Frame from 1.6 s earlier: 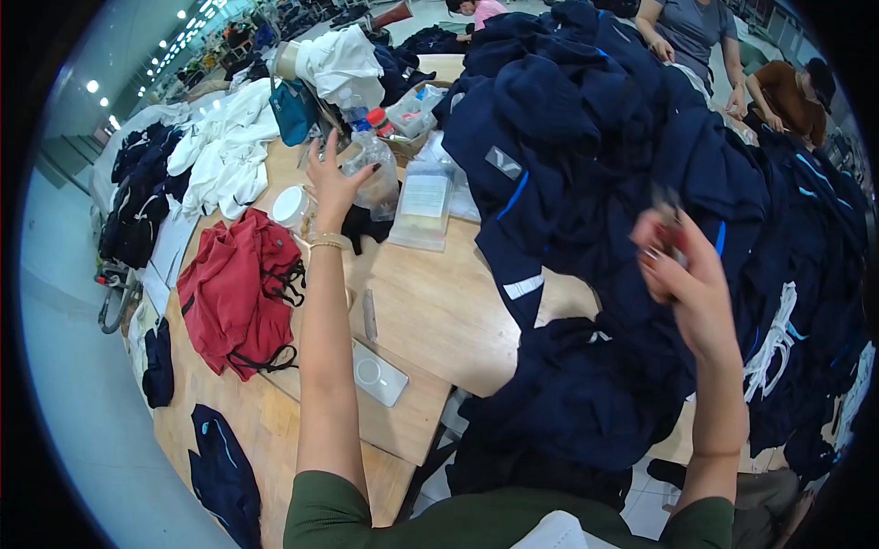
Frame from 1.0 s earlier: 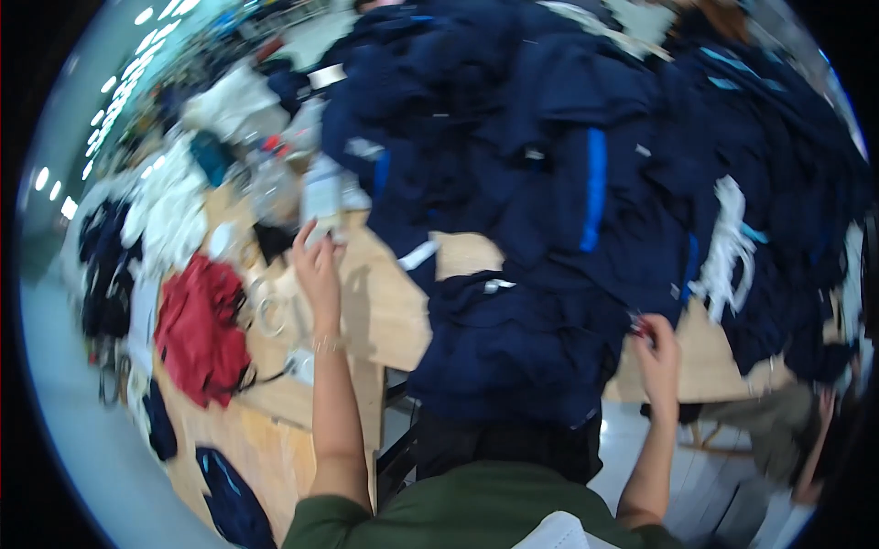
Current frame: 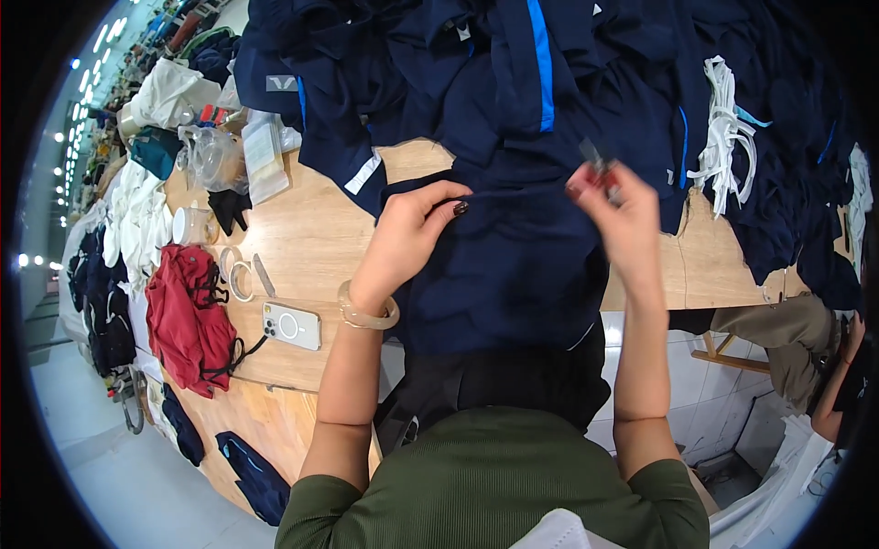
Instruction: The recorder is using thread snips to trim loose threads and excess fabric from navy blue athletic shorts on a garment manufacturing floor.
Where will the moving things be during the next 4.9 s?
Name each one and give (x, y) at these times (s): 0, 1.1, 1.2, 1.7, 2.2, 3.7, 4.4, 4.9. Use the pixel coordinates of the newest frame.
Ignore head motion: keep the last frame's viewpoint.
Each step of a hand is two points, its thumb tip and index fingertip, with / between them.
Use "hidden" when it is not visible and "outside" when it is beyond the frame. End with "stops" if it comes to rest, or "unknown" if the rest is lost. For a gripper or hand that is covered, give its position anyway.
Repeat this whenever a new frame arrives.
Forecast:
red-handled thread snips: (600, 172) (534, 174) (545, 170) (573, 250) (601, 217) hidden (578, 169) (507, 256)
left hand: (450, 210)/(465, 191) (459, 251)/(461, 168) (411, 213)/(421, 166) (493, 287)/(505, 279) (449, 218)/(474, 219) (447, 219)/(473, 222) (459, 225)/(478, 231) (463, 226)/(480, 235)
right hand: (578, 184)/(577, 179) (526, 217)/(509, 188) (536, 201)/(533, 181) (553, 239)/(553, 227) (559, 228)/(556, 200) (527, 189)/(527, 181) (534, 187)/(521, 187) (512, 235)/(502, 220)

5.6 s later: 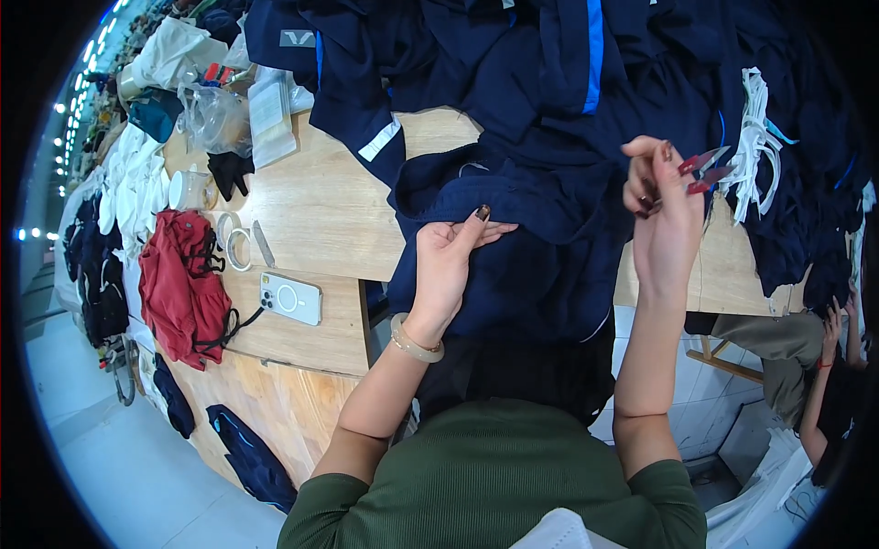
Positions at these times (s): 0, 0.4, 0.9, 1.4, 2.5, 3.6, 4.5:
red-handled thread snips: (700, 172) (550, 224) (715, 187) (589, 199) (567, 180) (581, 197) (551, 171)
left hand: (480, 211)/(502, 219) (483, 211)/(503, 215) (476, 211)/(496, 217) (475, 211)/(495, 218) (476, 213)/(493, 226) (495, 191)/(494, 185) (509, 204)/(515, 190)
right hand: (649, 156)/(626, 152) (541, 216)/(537, 199) (676, 167)/(665, 158) (549, 196)/(551, 172) (537, 196)/(539, 205) (547, 209)/(553, 187) (526, 189)/(529, 189)

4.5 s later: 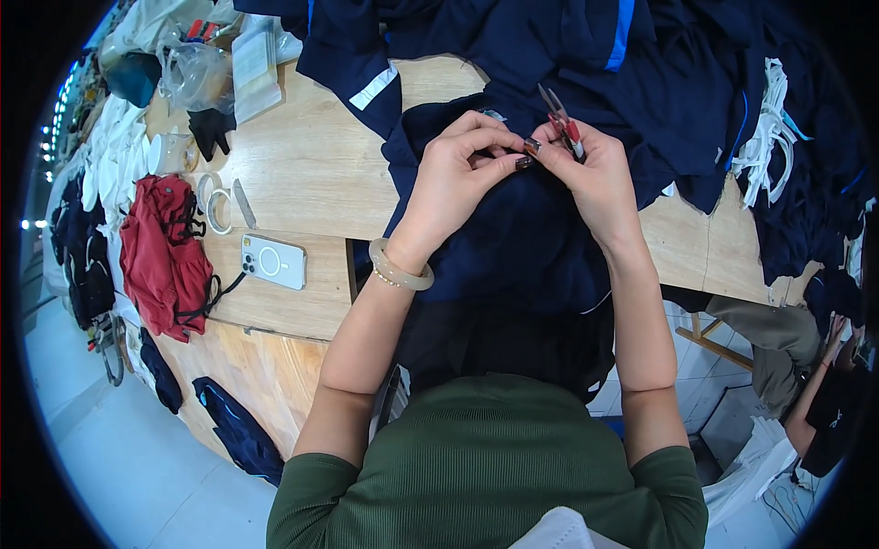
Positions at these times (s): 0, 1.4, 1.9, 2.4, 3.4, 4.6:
red-handled thread snips: (564, 128) (563, 159) (560, 159) (600, 147) (570, 169) (554, 163)
left hand: (516, 160)/(523, 145) (513, 139)/(520, 138) unknown
right hand: (537, 145)/(539, 146) (564, 163)/(574, 153) (559, 165)/(571, 151) (607, 154)/(602, 148) (569, 177)/(578, 161) (555, 173)/(565, 158)

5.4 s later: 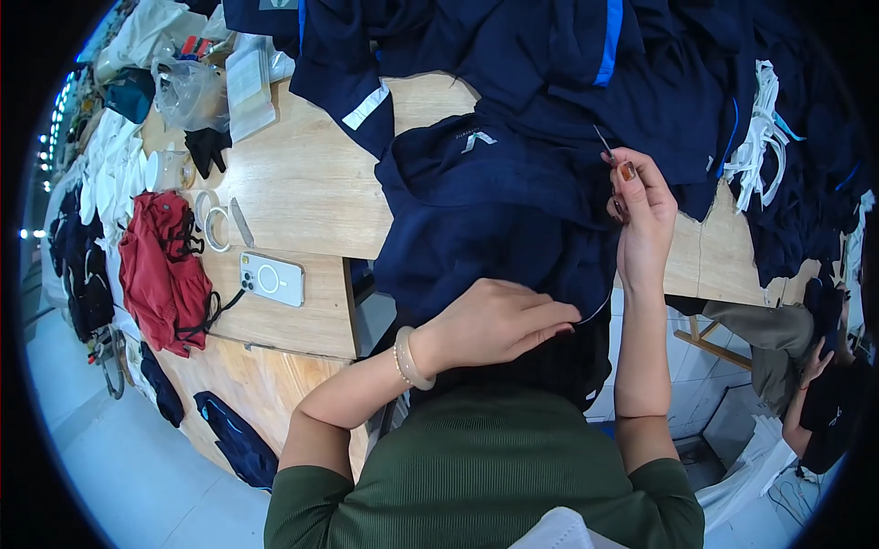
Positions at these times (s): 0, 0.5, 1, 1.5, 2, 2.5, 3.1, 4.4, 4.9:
red-handled thread snips: (611, 158) (602, 179) (597, 185) (588, 190) (575, 184) (571, 185) (544, 188) (533, 175) (532, 178)
left hand: (540, 317)/(563, 302) (498, 149)/(499, 146) (457, 157)/(461, 140) (493, 190)/(487, 181) (496, 158)/(492, 155) (496, 183)/(489, 178) (481, 200)/(479, 196) (466, 162)/(472, 148) (492, 185)/(500, 171)
right hand: (620, 167)/(608, 157) (607, 186)/(600, 176) (602, 198)/(596, 185) (589, 197)/(587, 185) (568, 190)/(574, 178) (562, 193)/(573, 179) (539, 202)/(554, 181) (524, 188)/(539, 168) (527, 193)/(537, 167)

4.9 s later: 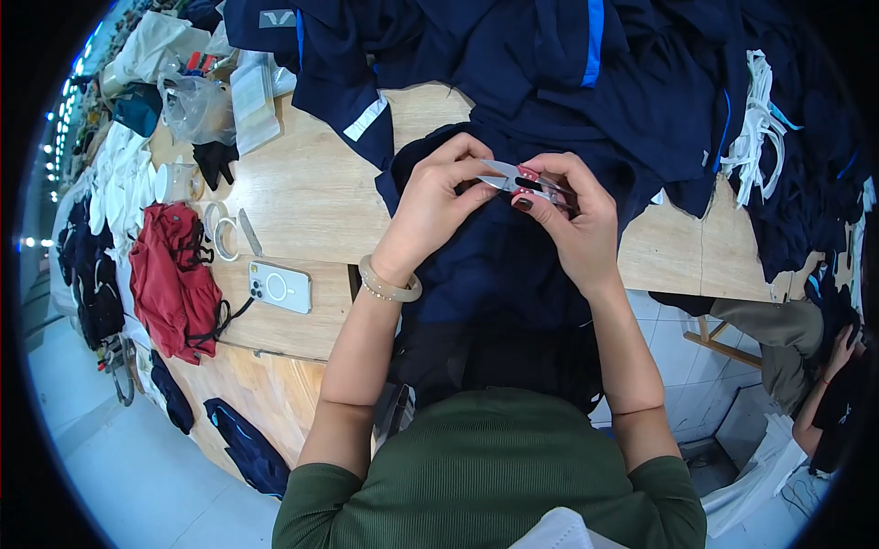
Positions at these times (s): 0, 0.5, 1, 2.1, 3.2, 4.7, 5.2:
red-handled thread snips: (525, 183) (519, 281) (571, 178) (584, 174) (548, 175) (565, 179) (550, 176)
left hand: (487, 191)/(495, 177) (487, 168)/(493, 161) (489, 157)/(494, 154) (486, 156)/(491, 154) (488, 154)/(496, 149) (480, 148)/(489, 148) (487, 140)/(494, 140)
right hand: (520, 197)/(529, 171) (527, 292)/(528, 265) (572, 184)/(578, 171) (576, 195)/(571, 177) (545, 185)/(559, 168) (566, 185)/(574, 172) (548, 184)/(562, 172)

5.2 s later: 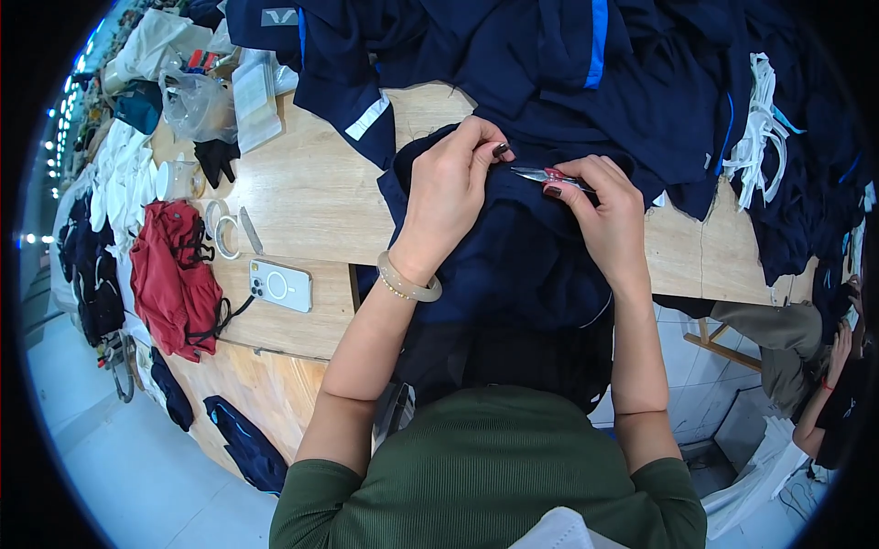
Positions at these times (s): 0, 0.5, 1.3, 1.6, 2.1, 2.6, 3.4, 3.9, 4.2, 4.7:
red-handled thread snips: (552, 177) (550, 177) (543, 175) (560, 162) (588, 155) (558, 187) (568, 170) (647, 180) (698, 174) (700, 170)
left hand: (490, 141)/(497, 141) (494, 143)/(497, 147) (496, 141)/(498, 146) (471, 147)/(473, 149) (518, 193)/(516, 183) (504, 150)/(492, 125) (446, 142)/(436, 120) (396, 164)/(382, 157) (343, 177)/(353, 165) (329, 175)/(342, 166)
right hand: (550, 186)/(564, 174) (548, 185)/(562, 176) (542, 184)/(556, 173) (562, 170)/(568, 164) (593, 164)/(590, 156) (556, 194)/(568, 183) (581, 182)/(587, 168) (633, 183)/(649, 187) (677, 180)/(675, 169) (681, 167)/(678, 155)

